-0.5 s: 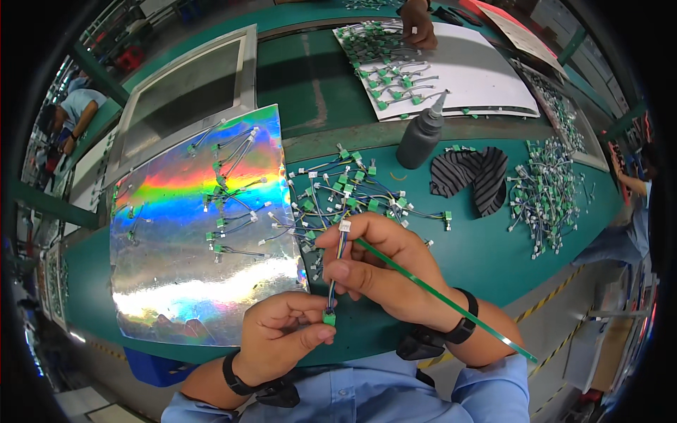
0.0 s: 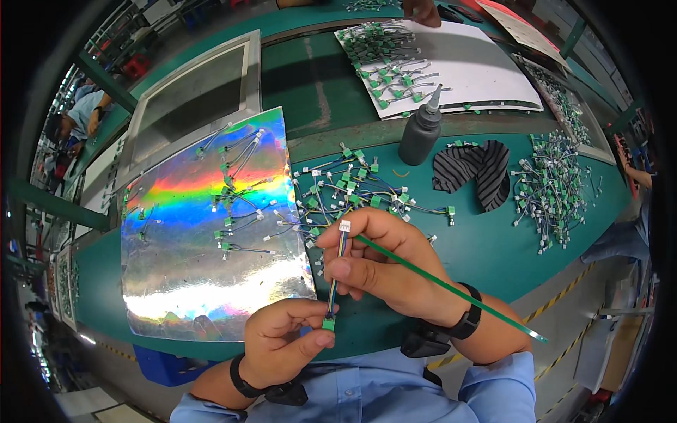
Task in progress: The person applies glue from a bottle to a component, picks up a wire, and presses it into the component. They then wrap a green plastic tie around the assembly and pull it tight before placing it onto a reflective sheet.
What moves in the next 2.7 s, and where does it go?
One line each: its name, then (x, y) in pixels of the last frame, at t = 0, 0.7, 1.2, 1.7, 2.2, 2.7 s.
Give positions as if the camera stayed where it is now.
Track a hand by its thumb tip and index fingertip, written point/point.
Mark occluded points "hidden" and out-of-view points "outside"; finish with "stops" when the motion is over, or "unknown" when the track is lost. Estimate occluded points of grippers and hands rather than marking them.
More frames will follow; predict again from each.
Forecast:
wire assembly with green component and white connector: (336, 277) (340, 281) (349, 288) (133, 273) (125, 241) hidden
long green plastic tie: (450, 288) (456, 295) (452, 303) (426, 317) (421, 308) (380, 286)
left hand: (324, 337)/(327, 309) (314, 328)/(342, 309) (313, 319)/(328, 307) (125, 272)/(130, 265) (119, 230)/(123, 227) (128, 221)/(130, 221)
right hand: (335, 265)/(339, 254) (336, 267)/(349, 255) (348, 279)/(358, 259) (341, 290)/(342, 258) (336, 287)/(339, 266) (345, 286)/(338, 277)

